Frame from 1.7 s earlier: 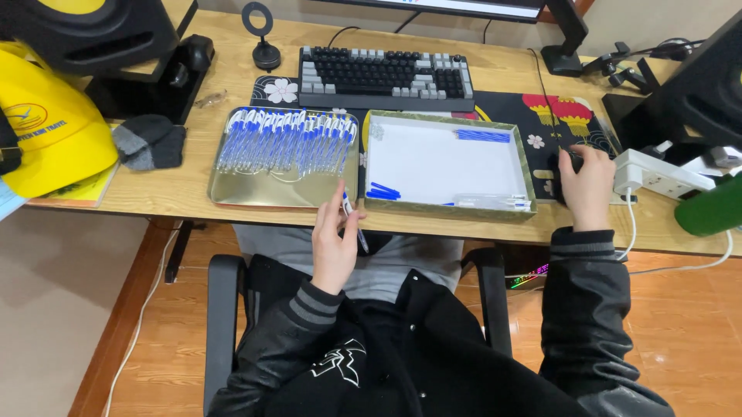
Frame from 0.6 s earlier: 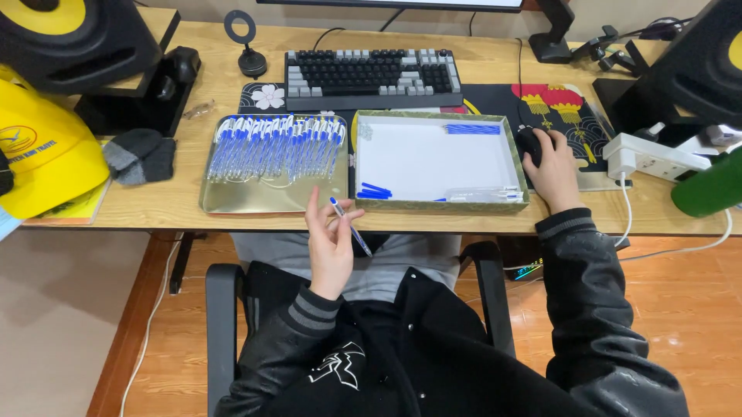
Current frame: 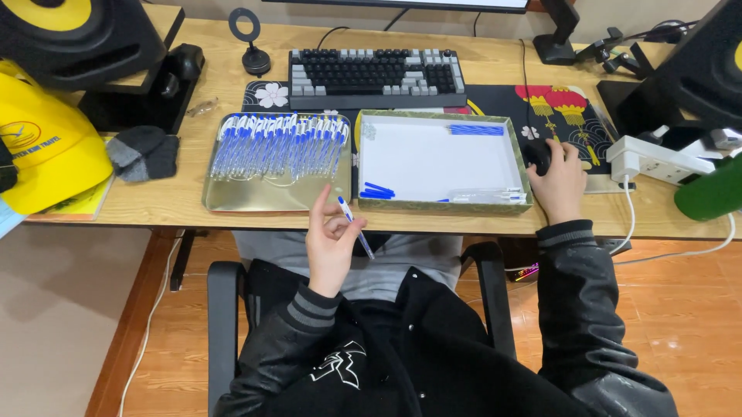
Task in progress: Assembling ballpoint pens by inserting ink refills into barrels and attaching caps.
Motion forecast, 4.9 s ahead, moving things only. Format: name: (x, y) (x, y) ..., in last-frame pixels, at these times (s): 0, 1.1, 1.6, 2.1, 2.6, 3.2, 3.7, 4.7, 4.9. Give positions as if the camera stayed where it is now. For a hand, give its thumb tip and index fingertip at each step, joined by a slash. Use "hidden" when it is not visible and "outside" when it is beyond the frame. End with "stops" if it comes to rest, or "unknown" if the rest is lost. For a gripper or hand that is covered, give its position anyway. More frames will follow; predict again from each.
assembled blue and white ballpoint pen: (356, 227) (324, 212) hidden hidden hidden hidden hidden hidden hidden
left hand: (361, 220)/(324, 186) (328, 198)/(310, 175) (252, 116)/(248, 119) (301, 123)/(306, 127) (347, 205)/(354, 202) (352, 206)/(367, 212) (362, 214)/(375, 213) (372, 222)/(379, 212) (361, 214)/(376, 208)
right hand: (533, 168)/(548, 141) (532, 165)/(550, 138) (530, 165)/(546, 139) (536, 159)/(553, 130) (474, 184)/(472, 181) (362, 217)/(352, 215) (372, 149)/(373, 142) (374, 146)/(374, 136) (382, 134)/(373, 122)

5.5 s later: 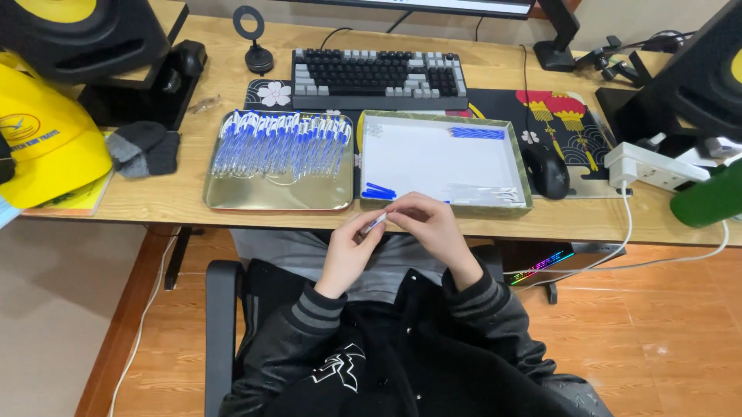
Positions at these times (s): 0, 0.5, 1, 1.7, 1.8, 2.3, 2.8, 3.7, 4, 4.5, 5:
thin blue ink refill: hidden hidden hidden hidden hidden (445, 153) (425, 209) (416, 206) (420, 204) hidden hidden
black wired computer mouse: (547, 173) (547, 173) (547, 173) (547, 173) (547, 173) (547, 173) (547, 173) (547, 173) (547, 173) (547, 173) (540, 158)
left hand: (383, 227)/(386, 211) (381, 224)/(383, 212) (385, 224)/(386, 214) (386, 227)/(388, 214) (386, 227)/(388, 214) (385, 227)/(387, 216) (388, 227)/(389, 221) stops
right hand: (386, 217)/(384, 209) (384, 216)/(379, 206) (437, 175)/(431, 169) (485, 143)/(486, 143) (483, 142)/(485, 143) (451, 161)/(457, 157) (419, 213)/(410, 201) (415, 205)/(408, 204) (416, 203)/(409, 199) (491, 161)/(484, 157) (529, 164)/(549, 140)

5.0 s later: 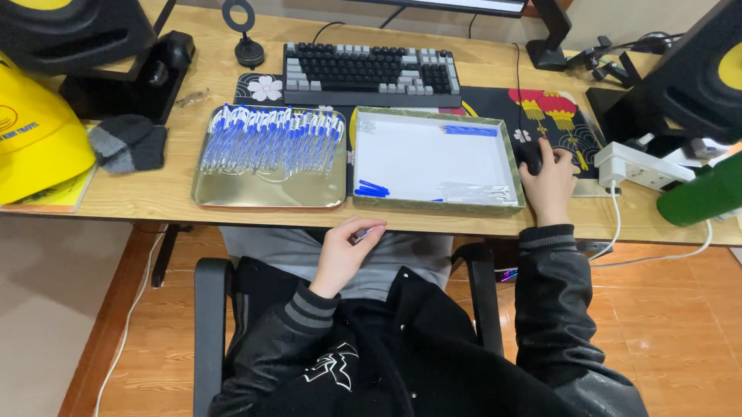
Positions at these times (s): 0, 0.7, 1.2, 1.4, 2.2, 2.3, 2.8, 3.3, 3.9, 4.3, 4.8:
clear pen barrel with white clip: (361, 235) (361, 235) (367, 234) (365, 232) (365, 231) (364, 231) (361, 232) (350, 227) (346, 224) (345, 224) (352, 228)
blue pen cap: (373, 185) (373, 185) (373, 185) (373, 185) (376, 186) (376, 186) (378, 172) (368, 202) (368, 200) (367, 201) (376, 208)
black wired computer mouse: (533, 160) (538, 162) (546, 172) stops
left hand: (383, 230)/(387, 223) (384, 230)/(389, 222) (384, 227)/(390, 216) (383, 227)/(389, 216) (382, 227)/(388, 216) (382, 227)/(389, 216) (379, 225)/(387, 215) (369, 216)/(370, 209) (362, 213)/(363, 206) (362, 213)/(362, 205) (371, 219)/(368, 208)
right hand: (522, 165)/(542, 142) (529, 168)/(552, 147) (447, 158)/(443, 148) (384, 182)/(382, 181) (380, 191)/(375, 185) (379, 192)/(375, 185) (381, 178)/(376, 170) (367, 202)/(367, 190) (364, 200)/(366, 189) (364, 204)/(364, 193) (371, 214)/(368, 204)

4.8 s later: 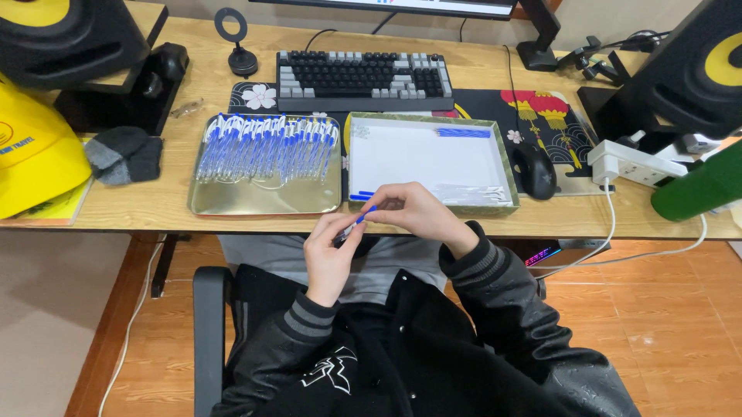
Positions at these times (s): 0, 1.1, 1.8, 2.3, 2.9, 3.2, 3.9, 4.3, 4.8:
clear pen barrel with white clip: (344, 234) (344, 237) (348, 244) (349, 249) (345, 248) (342, 248) (348, 243) (337, 238) (340, 236)
black wired computer mouse: (533, 170) (533, 170) (526, 155) (528, 162) stops
left hand: (363, 224)/(360, 213) (363, 226)/(362, 216) (339, 219)/(340, 194) (341, 217)/(347, 210) (336, 213)/(337, 197) (333, 213)/(334, 200) (341, 217)/(339, 193) (328, 210)/(344, 196) (323, 211)/(340, 214)
right hand: (363, 219)/(359, 209) (364, 221)/(357, 213) (510, 156)/(527, 133) (515, 163)/(533, 147) (514, 162)/(532, 147) (514, 161)/(532, 146) (511, 161)/(519, 148) stops

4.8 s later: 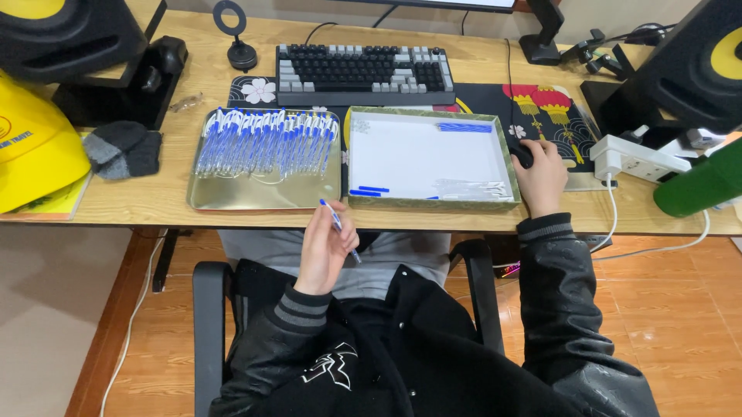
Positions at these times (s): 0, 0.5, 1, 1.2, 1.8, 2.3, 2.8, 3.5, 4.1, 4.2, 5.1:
clear pen barrel with white clip: (341, 232) (341, 235) (345, 228) (339, 230) (336, 235) (339, 232) (347, 219) (352, 224) (355, 223) (354, 225) (223, 138)
left hand: (324, 207)/(341, 210) (311, 205)/(340, 219) (334, 211)/(349, 202) (323, 204)/(344, 201) (329, 205)/(353, 219) (327, 204)/(349, 208) (325, 204)/(338, 207) (329, 207)/(345, 214) (336, 208)/(346, 208) (335, 207)/(346, 206) (231, 122)/(232, 142)
right hand: (514, 158)/(523, 143) (514, 156)/(522, 143) (517, 149)/(532, 137) (516, 156)/(536, 140) (524, 155)/(544, 145) (522, 157)/(538, 143) (524, 161)/(536, 150) (524, 162)/(543, 146) (524, 161)/(545, 148) (524, 161)/(542, 148) (523, 158)/(542, 140)

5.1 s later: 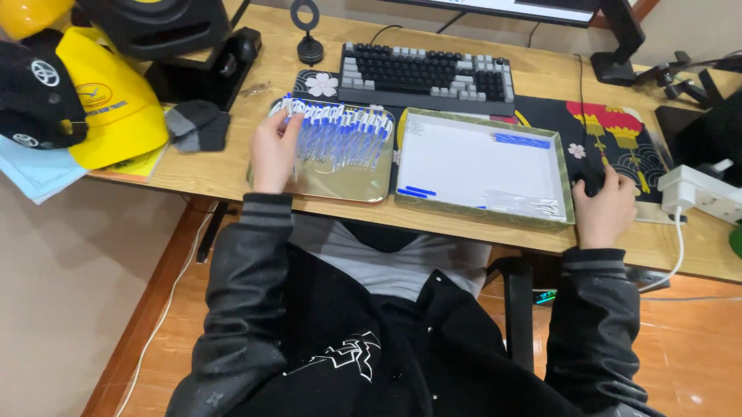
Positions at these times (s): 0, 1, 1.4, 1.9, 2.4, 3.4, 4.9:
clear pen barrel with white clip: hidden hidden hidden (529, 190) (382, 207) (375, 215) (397, 229)
black wired computer mouse: (589, 178) (602, 201) stops
left hand: (300, 113)/(298, 132) (383, 172)/(382, 171) (384, 184)/(388, 188) (393, 192)/(401, 195) (372, 181)/(391, 186) (370, 192)/(382, 200) (413, 226)/(419, 217)
right hand: (583, 181)/(607, 165) (521, 192)/(518, 190) (510, 200)/(506, 186) (506, 187)/(506, 179) (406, 222)/(387, 210) (424, 139)/(426, 142) (423, 222)/(415, 219)

